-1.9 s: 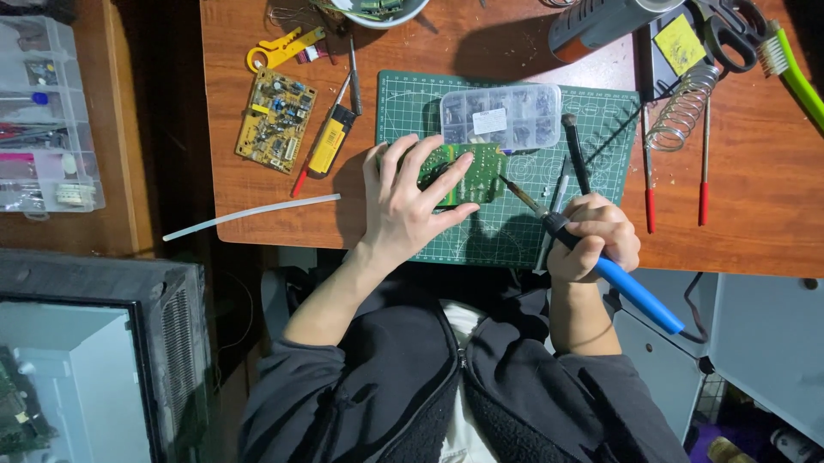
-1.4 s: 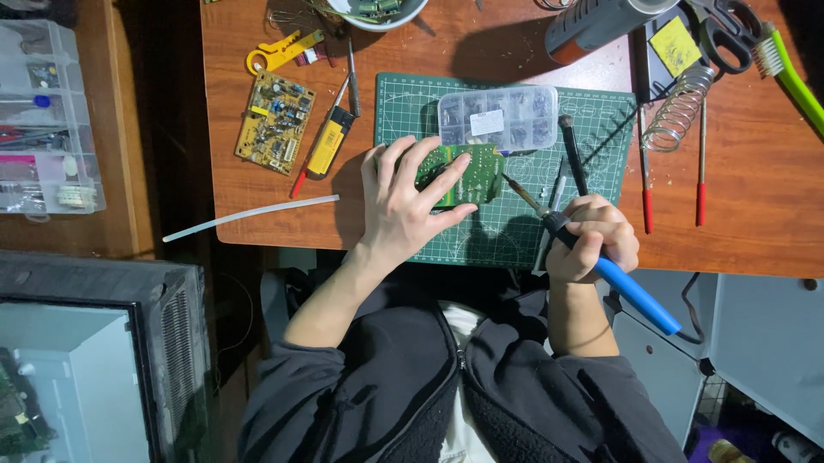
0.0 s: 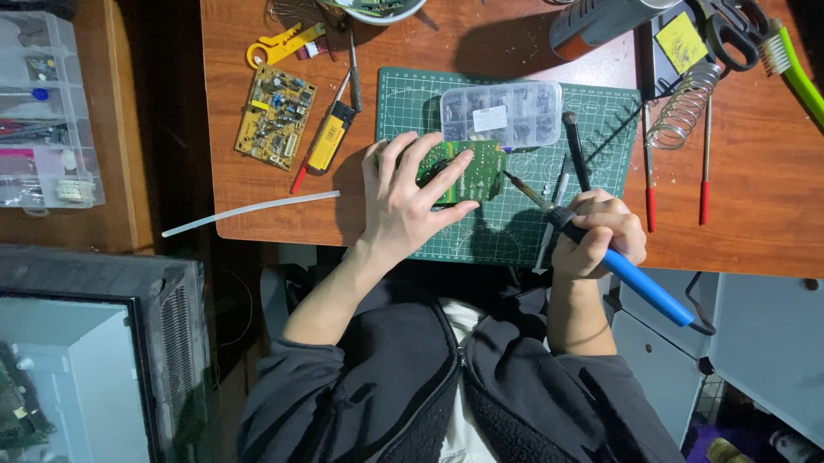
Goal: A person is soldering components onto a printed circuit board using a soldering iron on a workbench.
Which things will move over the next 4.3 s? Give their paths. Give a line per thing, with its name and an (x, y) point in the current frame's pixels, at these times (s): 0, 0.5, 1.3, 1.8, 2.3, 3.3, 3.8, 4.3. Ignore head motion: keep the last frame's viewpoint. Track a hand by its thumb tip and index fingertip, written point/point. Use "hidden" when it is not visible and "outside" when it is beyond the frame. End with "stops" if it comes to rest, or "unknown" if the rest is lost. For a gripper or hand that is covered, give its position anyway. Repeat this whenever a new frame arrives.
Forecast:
blue-handled soldering iron: (597, 247) (616, 245) (612, 228) (617, 229) (623, 235) (656, 258) (664, 186) (678, 157)
green printed circuit board: (445, 172) (450, 171) (443, 167) (449, 168) (451, 170) (454, 171) (454, 173) (465, 174)
left hand: (479, 199)/(472, 154) (477, 196)/(477, 154) (479, 201)/(462, 145) (475, 206)/(472, 173) (470, 196)/(462, 171) (469, 196)/(459, 160) (465, 195)/(460, 150) (464, 193)/(464, 164)
right hand: (606, 231)/(580, 226) (633, 226)/(610, 223) (646, 231)/(608, 208) (654, 241)/(608, 202) (667, 236)/(616, 214) (622, 231)/(664, 227) (634, 169)/(674, 172) (658, 147)/(693, 147)

